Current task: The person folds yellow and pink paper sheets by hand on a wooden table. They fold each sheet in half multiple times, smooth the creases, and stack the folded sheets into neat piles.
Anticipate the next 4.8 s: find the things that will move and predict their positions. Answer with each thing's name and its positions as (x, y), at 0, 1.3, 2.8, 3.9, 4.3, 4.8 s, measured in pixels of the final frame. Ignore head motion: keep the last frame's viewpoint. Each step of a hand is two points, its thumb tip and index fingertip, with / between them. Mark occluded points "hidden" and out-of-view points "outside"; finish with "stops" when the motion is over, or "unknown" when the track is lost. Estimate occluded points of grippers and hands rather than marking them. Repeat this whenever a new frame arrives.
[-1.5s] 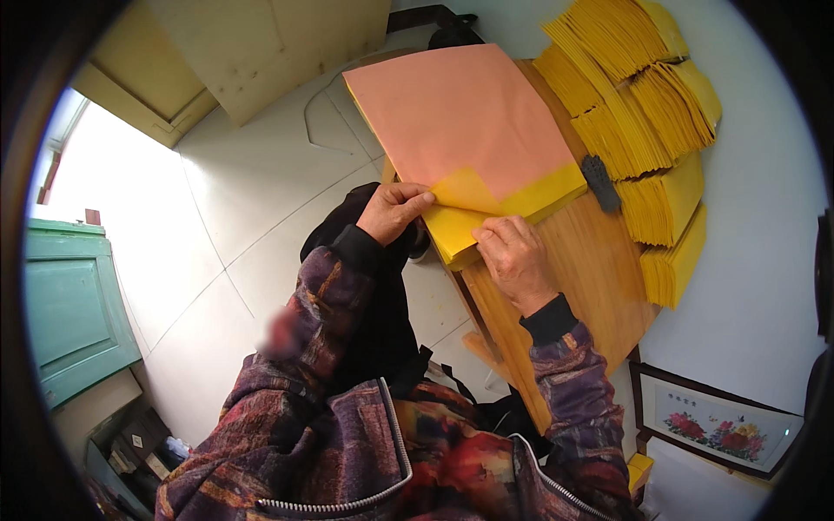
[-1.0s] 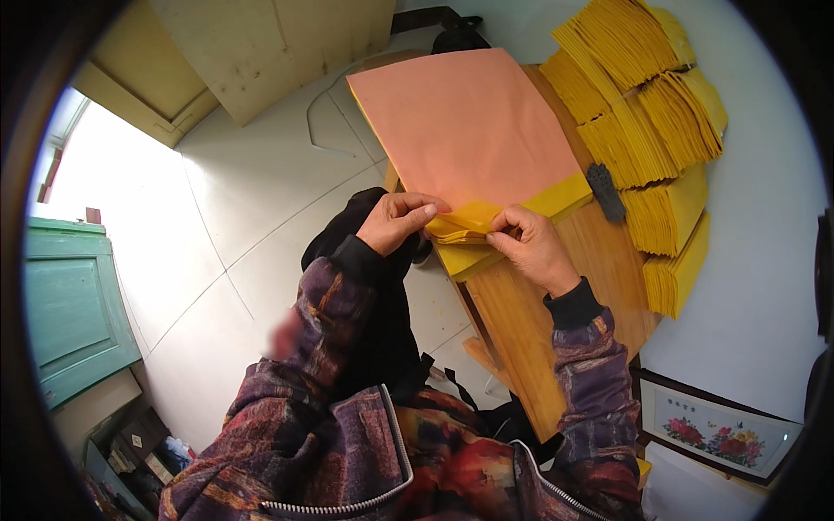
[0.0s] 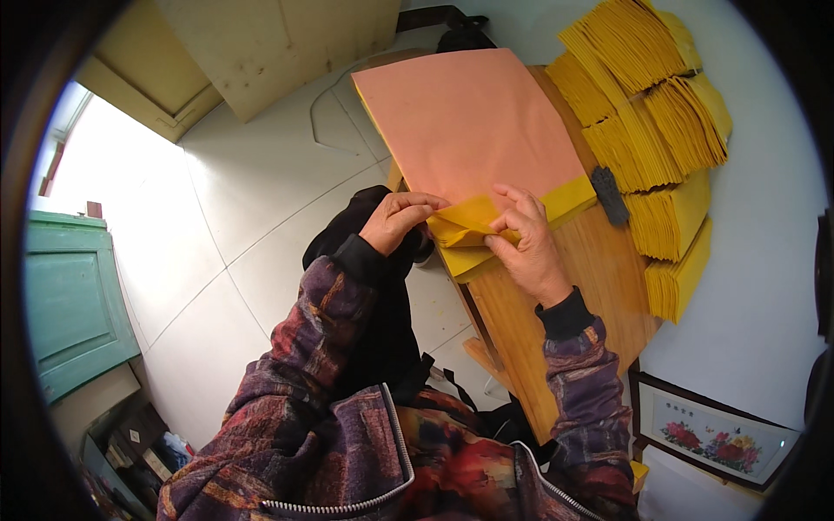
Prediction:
right hand: (492, 239)/(499, 234) (487, 243)/(493, 240) (488, 230)/(504, 199) (484, 245)/(493, 240) (483, 242)/(494, 233) (483, 244)/(487, 235)

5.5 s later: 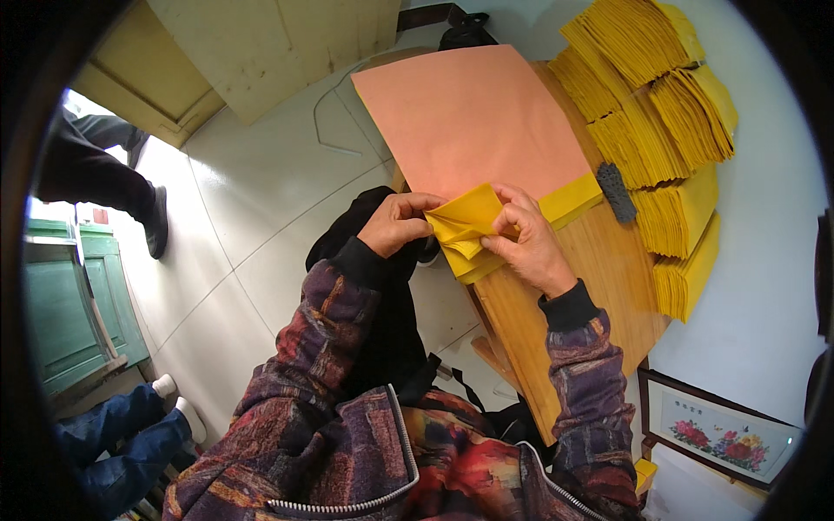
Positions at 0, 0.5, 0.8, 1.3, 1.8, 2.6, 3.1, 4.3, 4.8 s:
right hand: (485, 242)/(498, 236) (486, 247)/(488, 231) (486, 247)/(488, 241) (583, 205)/(593, 194) (610, 210)/(616, 199) (496, 247)/(498, 244) (493, 239)/(501, 239) (492, 253)/(490, 243) (492, 250)/(497, 244)

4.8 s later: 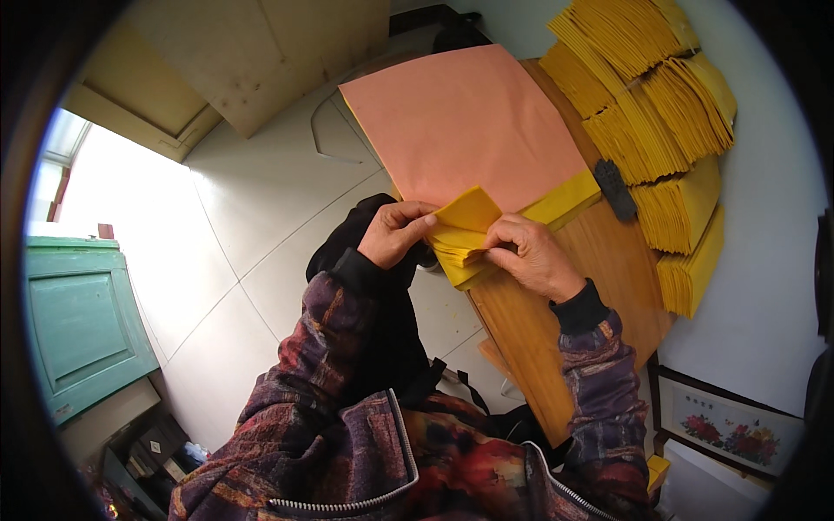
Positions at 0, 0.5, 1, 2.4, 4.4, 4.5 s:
right hand: (489, 254)/(494, 249) (491, 255)/(493, 242) (487, 259)/(487, 249) (487, 264)/(483, 254) (489, 275)/(486, 262) (487, 271)/(483, 258)

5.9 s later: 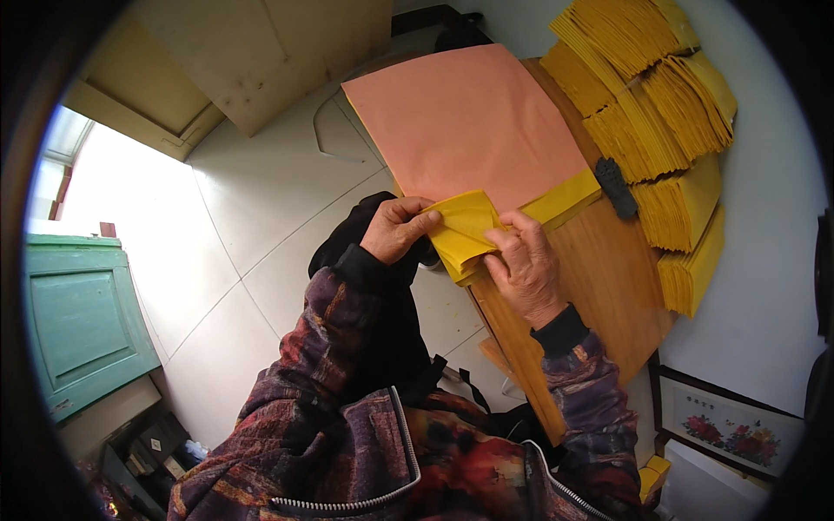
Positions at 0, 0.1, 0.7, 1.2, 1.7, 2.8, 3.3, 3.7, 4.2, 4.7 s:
left hand: (437, 215)/(446, 216) (436, 215)/(446, 216) (425, 233)/(445, 218) (437, 214)/(445, 217) (434, 210)/(443, 216) (436, 213)/(445, 218) (434, 210)/(444, 218) (425, 222)/(445, 217) (429, 225)/(444, 217) (434, 214)/(445, 218)

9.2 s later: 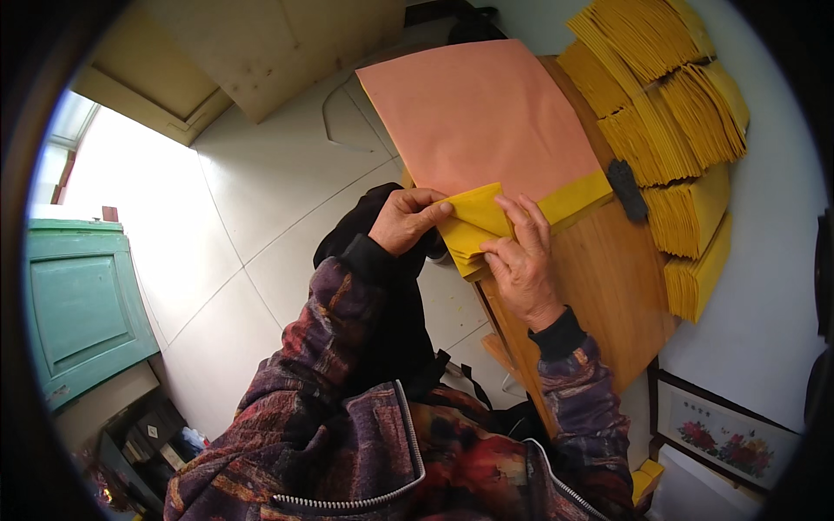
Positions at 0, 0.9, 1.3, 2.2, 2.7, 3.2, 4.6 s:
right hand: (491, 254)/(493, 248) (610, 200)/(621, 192) (627, 198)/(632, 200) (502, 257)/(495, 243) (508, 250)/(507, 243) (504, 252)/(506, 240) (504, 250)/(507, 235)

